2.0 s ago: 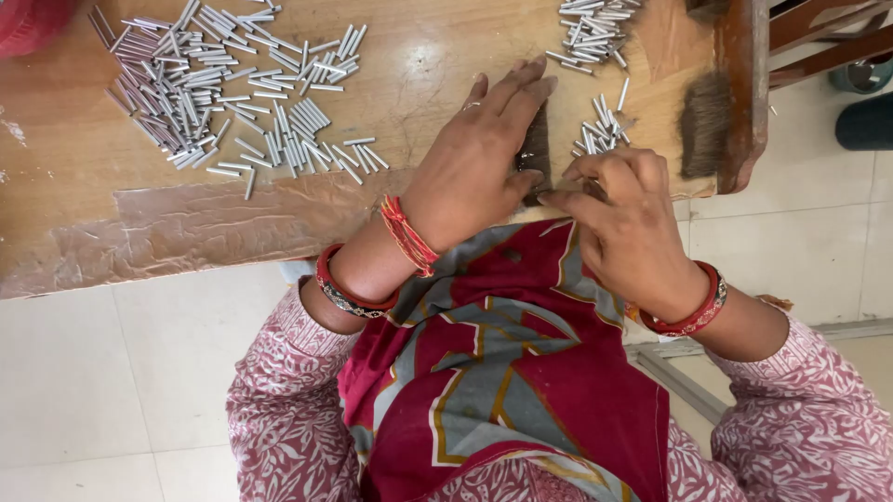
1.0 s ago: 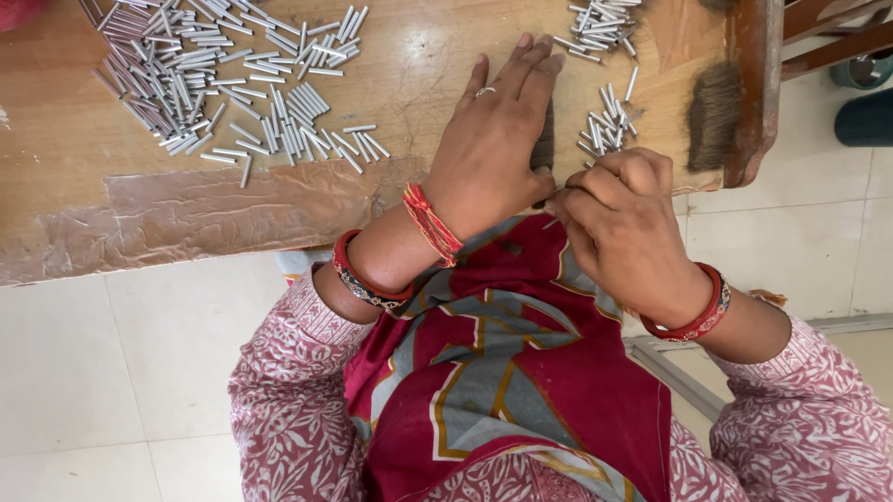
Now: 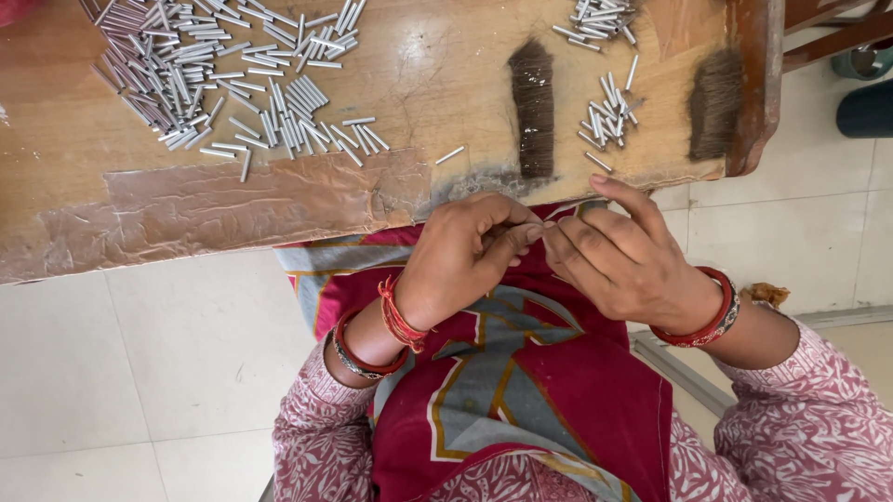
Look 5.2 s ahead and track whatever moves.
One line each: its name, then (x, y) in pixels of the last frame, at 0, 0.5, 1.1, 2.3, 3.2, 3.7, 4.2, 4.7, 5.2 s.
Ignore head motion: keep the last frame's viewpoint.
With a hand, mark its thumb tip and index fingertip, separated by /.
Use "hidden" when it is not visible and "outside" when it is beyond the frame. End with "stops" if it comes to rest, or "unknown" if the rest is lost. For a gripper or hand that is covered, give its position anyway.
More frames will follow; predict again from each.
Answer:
small silver metal tube: (449, 155) (449, 155) (457, 168) (559, 249) (560, 234) (555, 242) (556, 251) hidden hidden
small tuft of brown bristles: (544, 226) (548, 231) (556, 223) (567, 249) (575, 242) hidden hidden hidden hidden
left hand: (531, 233)/(530, 224) (541, 234)/(539, 235) (451, 176)/(437, 165) (537, 239)/(538, 228) (531, 232)/(527, 218) (535, 238)/(530, 227) (534, 247)/(529, 238) (541, 169)/(532, 117) (529, 171)/(549, 106)
right hand: (553, 243)/(552, 226) (562, 244)/(556, 223) (583, 227)/(572, 217) (566, 251)/(573, 238) (560, 247)/(566, 199) (575, 244)/(561, 223) (587, 257)/(560, 230) (606, 173)/(608, 151) (589, 203)/(551, 196)

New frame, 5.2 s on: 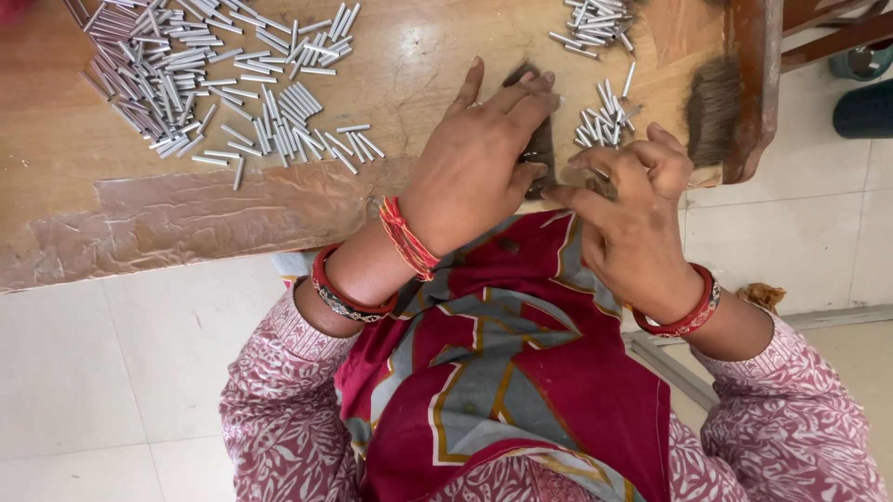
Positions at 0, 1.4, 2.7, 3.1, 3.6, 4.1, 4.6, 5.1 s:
small silver metal tube: (353, 128) (353, 128) hidden hidden (529, 249) (546, 251) (540, 235) (551, 241)
small tuft of brown bristles: hidden (538, 207) (561, 224) (557, 225) (550, 236) (558, 247) (564, 246) (570, 244)
left hand: (531, 172)/(553, 107) (512, 188)/(499, 146) (416, 148)/(416, 148) (359, 131)/(358, 127) (520, 232)/(524, 215) (527, 236)/(528, 224) (524, 222)/(516, 208) (525, 231)/(518, 217)
right hand: (591, 206)/(553, 199) (553, 217)/(550, 206) (589, 237)/(579, 222) (591, 236)/(572, 222) (571, 241)/(565, 233) (559, 248)/(564, 236) (562, 232)/(554, 220) (552, 256)/(560, 205)

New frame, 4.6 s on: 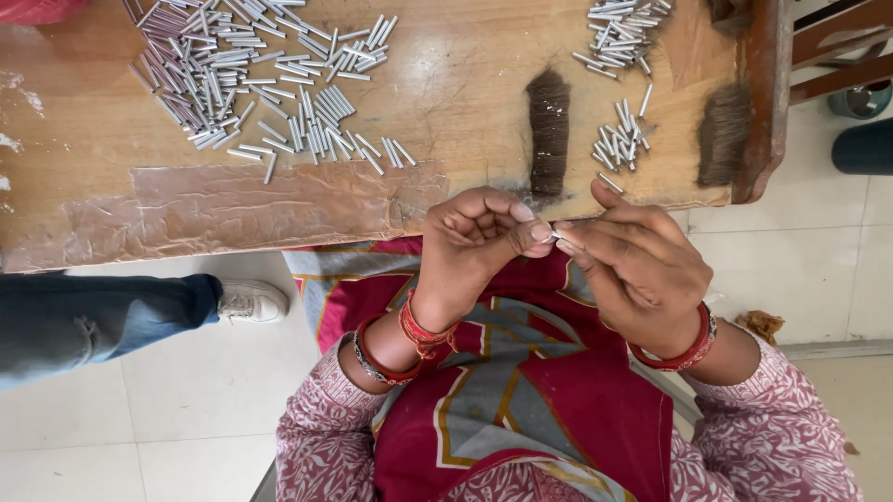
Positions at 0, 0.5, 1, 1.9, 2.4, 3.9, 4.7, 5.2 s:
small tuft of brown bristles: hidden hidden hidden hidden hidden (551, 236) (565, 252) (564, 236)
left hand: (533, 229)/(526, 215) (534, 237)/(528, 223) (541, 242)/(538, 230) (541, 179)/(561, 127) (545, 184)/(570, 88) (541, 243)/(537, 230) (548, 256)/(556, 261) (355, 75)/(355, 72)
right hand: (571, 238)/(564, 225) (560, 261)/(571, 210) (578, 254)/(570, 235) (601, 221)/(565, 208) (564, 219)/(564, 210) (562, 251)/(560, 233) (588, 256)/(569, 240) (585, 247)/(575, 236)

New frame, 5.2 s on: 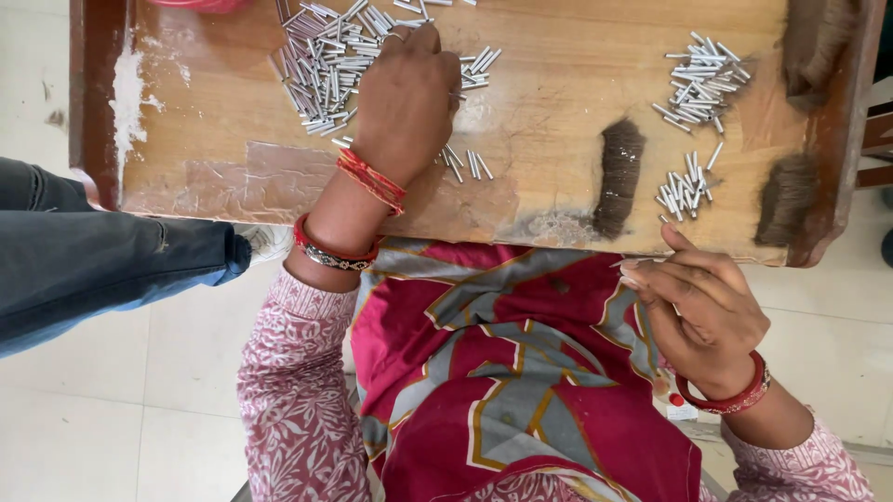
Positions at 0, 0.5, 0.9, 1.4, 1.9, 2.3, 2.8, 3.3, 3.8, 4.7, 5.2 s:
small silver metal tube: hidden (602, 252) (612, 283) (615, 284) (608, 272) (612, 268) (605, 272) hidden hidden hidden hidden
small tuft of brown bristles: (618, 264) (619, 263) (621, 285) hidden hidden hidden hidden hidden hidden hidden hidden
left hand: (444, 88)/(446, 85) (596, 260)/(609, 242) (594, 268)/(592, 258) (594, 270)/(596, 261) (588, 258)/(581, 244) (589, 261)/(586, 247) (589, 268)/(584, 257) (604, 238)/(596, 172) (622, 184)/(611, 117) (613, 218)/(660, 118) (607, 211)/(658, 128)
right hand: (637, 277)/(631, 265) (635, 281)/(637, 269) (627, 289)/(634, 280) (617, 288)/(630, 276) (622, 274)/(623, 259) (623, 283)/(633, 251) (621, 285)/(627, 261) (646, 259)/(615, 238) (660, 251)/(619, 234) (622, 251)/(622, 242) (625, 255)/(620, 243)

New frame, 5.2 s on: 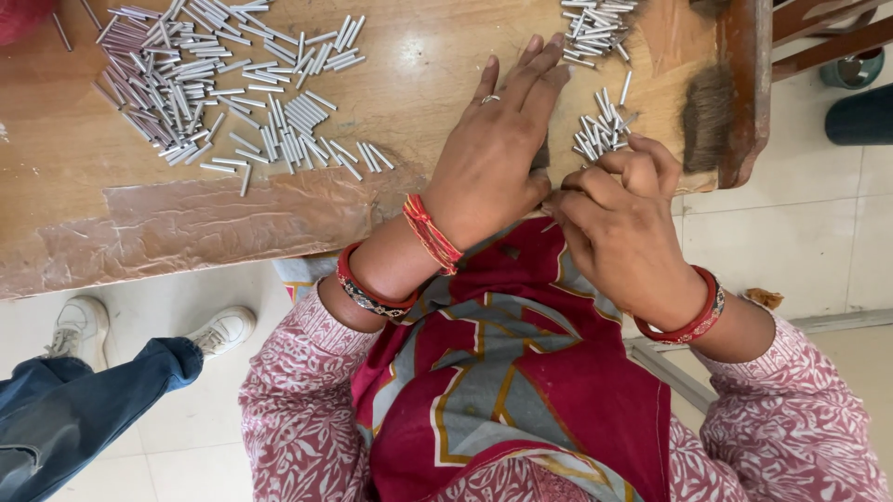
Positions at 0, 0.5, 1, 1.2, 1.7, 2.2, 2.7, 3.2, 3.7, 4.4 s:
small silver metal tube: hidden hidden hidden hidden hidden hidden (517, 186) (557, 252) (548, 246) (552, 238)
small tuft of brown bristles: hidden (538, 208) (542, 232) (544, 236) (552, 248) (551, 233) (550, 230) (565, 251) hidden hidden
left hand: (535, 172)/(563, 72) (523, 174)/(510, 98) (530, 242)/(526, 227) (528, 242)/(527, 237) (541, 254)/(549, 254) (346, 60)/(343, 62) (514, 207)/(529, 168) (534, 241)/(533, 227) (529, 235)/(525, 222) (528, 236)/(523, 219)
right hand: (561, 216)/(553, 205) (566, 220)/(549, 204) (551, 249)/(549, 231) (557, 250)/(553, 236) (578, 256)/(558, 239) (580, 242)/(562, 227) (583, 238)/(566, 225) (567, 252)/(574, 240) (563, 248)/(558, 236) (561, 257)/(566, 216)

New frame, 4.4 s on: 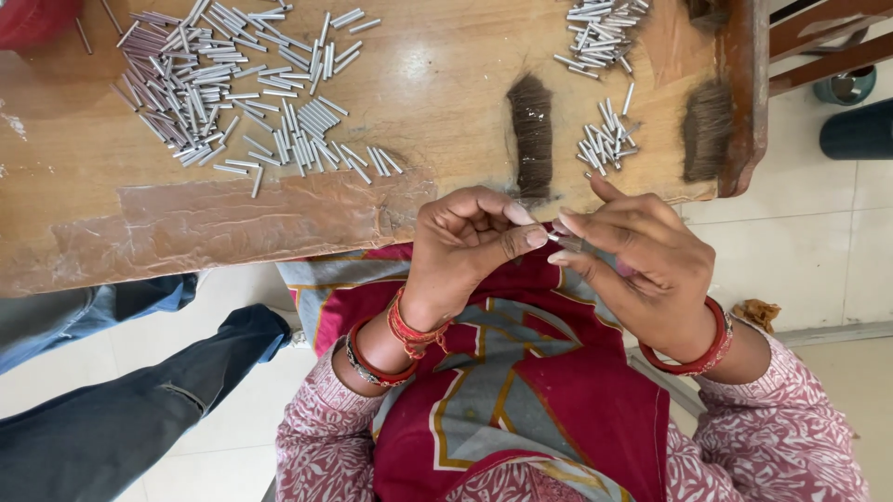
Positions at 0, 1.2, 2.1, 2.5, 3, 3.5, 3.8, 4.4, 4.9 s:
small tuft of brown bristles: hidden hidden hidden (540, 214) (534, 226) (552, 247) (549, 244) (553, 233) (546, 230)
left hand: (531, 235)/(526, 219) (516, 196)/(490, 126) (535, 178)/(540, 149) (544, 166)/(535, 144) (511, 232)/(501, 209) (529, 245)/(526, 245) (537, 248)/(541, 254) (351, 43)/(346, 47) (517, 224)/(519, 200)
right hand: (562, 255)/(568, 213) (586, 202)/(548, 186) (550, 212)/(549, 204) (555, 224)/(553, 208) (550, 240)/(546, 223) (548, 257)/(549, 226) (566, 250)/(553, 233) (586, 234)/(564, 219) (568, 239)/(562, 232)

